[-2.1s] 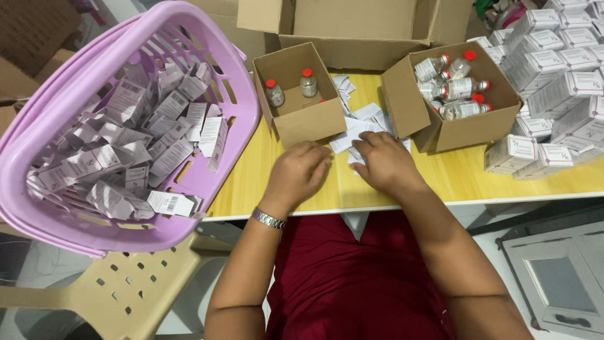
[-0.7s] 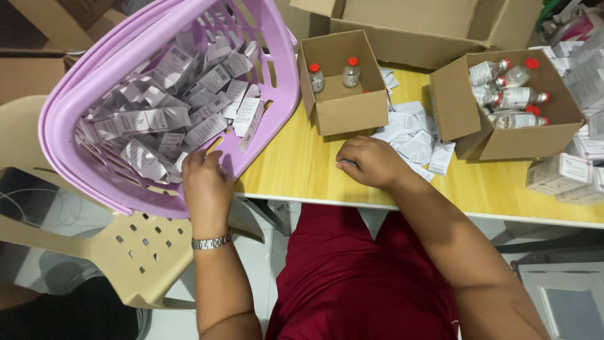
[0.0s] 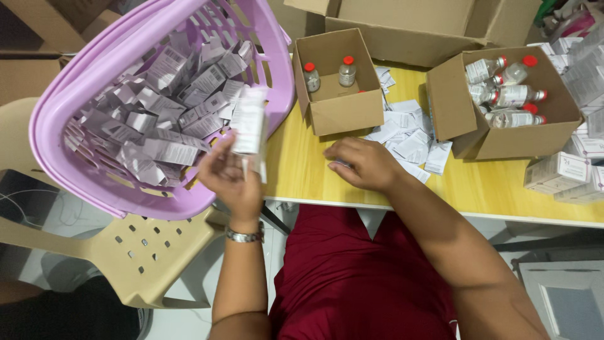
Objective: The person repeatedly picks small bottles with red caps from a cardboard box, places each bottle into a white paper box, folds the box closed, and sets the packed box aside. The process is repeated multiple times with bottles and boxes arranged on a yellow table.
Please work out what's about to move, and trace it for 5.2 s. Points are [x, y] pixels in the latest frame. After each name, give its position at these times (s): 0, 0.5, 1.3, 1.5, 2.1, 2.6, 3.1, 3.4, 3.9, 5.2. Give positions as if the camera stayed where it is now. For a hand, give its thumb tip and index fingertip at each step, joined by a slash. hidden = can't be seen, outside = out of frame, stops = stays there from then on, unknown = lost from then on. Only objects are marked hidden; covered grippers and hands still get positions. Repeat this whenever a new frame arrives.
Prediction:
white paper medicine box: [248, 127] [332, 158] [330, 156] [329, 151] [302, 156] [301, 156] [313, 158] [331, 161] [341, 147] [326, 152]
small glass bottle with red cap: [311, 77] [311, 77] [311, 77] [311, 77] [311, 77] [307, 70] [373, 106] [376, 150] [388, 154] [387, 156]
left hand: [252, 158]/[222, 148] [318, 191]/[308, 188] [329, 176]/[298, 138] [323, 174]/[294, 140] [286, 169]/[277, 156] [300, 169]/[278, 146] [307, 172]/[296, 147] [319, 171]/[308, 148] [324, 166]/[290, 148] [303, 149]/[287, 135]
right hand: [333, 167]/[330, 154] [333, 191]/[331, 133] [335, 169]/[339, 126] [342, 161]/[350, 119] [332, 75]/[320, 55] [312, 61]/[308, 54] [369, 89]/[364, 74] [356, 165]/[351, 145] [366, 148]/[358, 133] [367, 148]/[354, 134]

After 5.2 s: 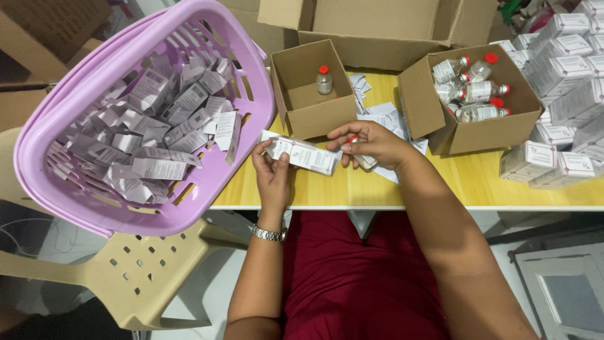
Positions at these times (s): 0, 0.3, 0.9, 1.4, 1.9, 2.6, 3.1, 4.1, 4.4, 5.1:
white paper medicine box: [304, 156] [301, 155] [312, 164] [314, 171] [318, 178] [310, 160] [296, 159] stops
small glass bottle with red cap: [362, 155] [360, 156] hidden hidden hidden hidden hidden hidden hidden [335, 156]
left hand: [285, 156]/[269, 144] [294, 164]/[267, 156] [306, 174]/[292, 161] [308, 172]/[293, 158] [310, 174]/[301, 161] [296, 159]/[291, 151] [310, 172]/[289, 160] [310, 171]/[287, 139] stops
right hand: [345, 150]/[332, 138] [342, 155]/[334, 146] [312, 158]/[306, 150] [303, 157]/[296, 147] [312, 166]/[308, 158] [302, 148]/[321, 150] [303, 163]/[301, 150] [323, 161]/[309, 145] [322, 178]/[308, 156] [344, 146]/[340, 129]

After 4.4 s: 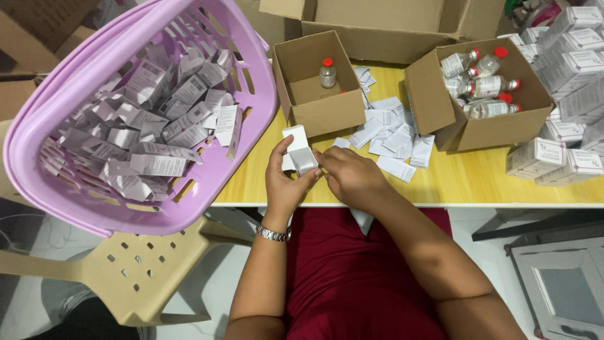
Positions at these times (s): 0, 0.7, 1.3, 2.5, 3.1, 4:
white paper medicine box: [301, 156] [303, 157] [305, 159] [309, 159] [311, 162] [312, 163]
small glass bottle with red cap: hidden [346, 154] [312, 153] [310, 162] stops
folded white paper leaflet: [341, 144] [341, 144] hidden [338, 152] [312, 141] [307, 147]
left hand: [320, 172]/[294, 137] [321, 169]/[293, 137] [323, 174]/[301, 140] [323, 171]/[307, 161] stops
right hand: [329, 176]/[315, 152] [352, 143]/[349, 125] [306, 162]/[306, 139] [337, 166]/[343, 152] [328, 139]/[319, 125] [319, 149]/[304, 136]

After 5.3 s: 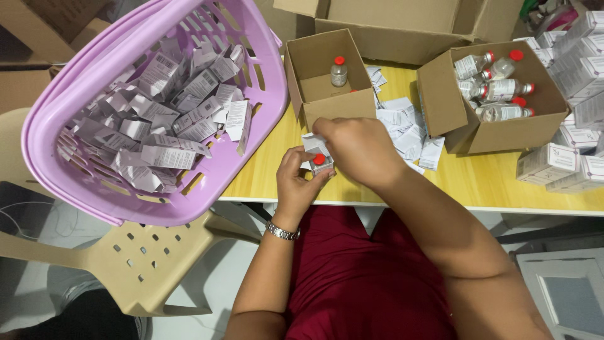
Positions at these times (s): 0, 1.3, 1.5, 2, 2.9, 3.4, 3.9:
left hand: [333, 171]/[316, 158] [331, 170]/[315, 158] [333, 170]/[311, 157] [332, 169]/[297, 149] [332, 170]/[309, 146] [336, 172]/[316, 147] [338, 173]/[309, 152]
right hand: [326, 148]/[322, 132] [322, 153]/[311, 140] [326, 152]/[316, 140] [326, 152]/[319, 146] [327, 149]/[324, 148] [339, 143]/[340, 127] [337, 154]/[337, 145]

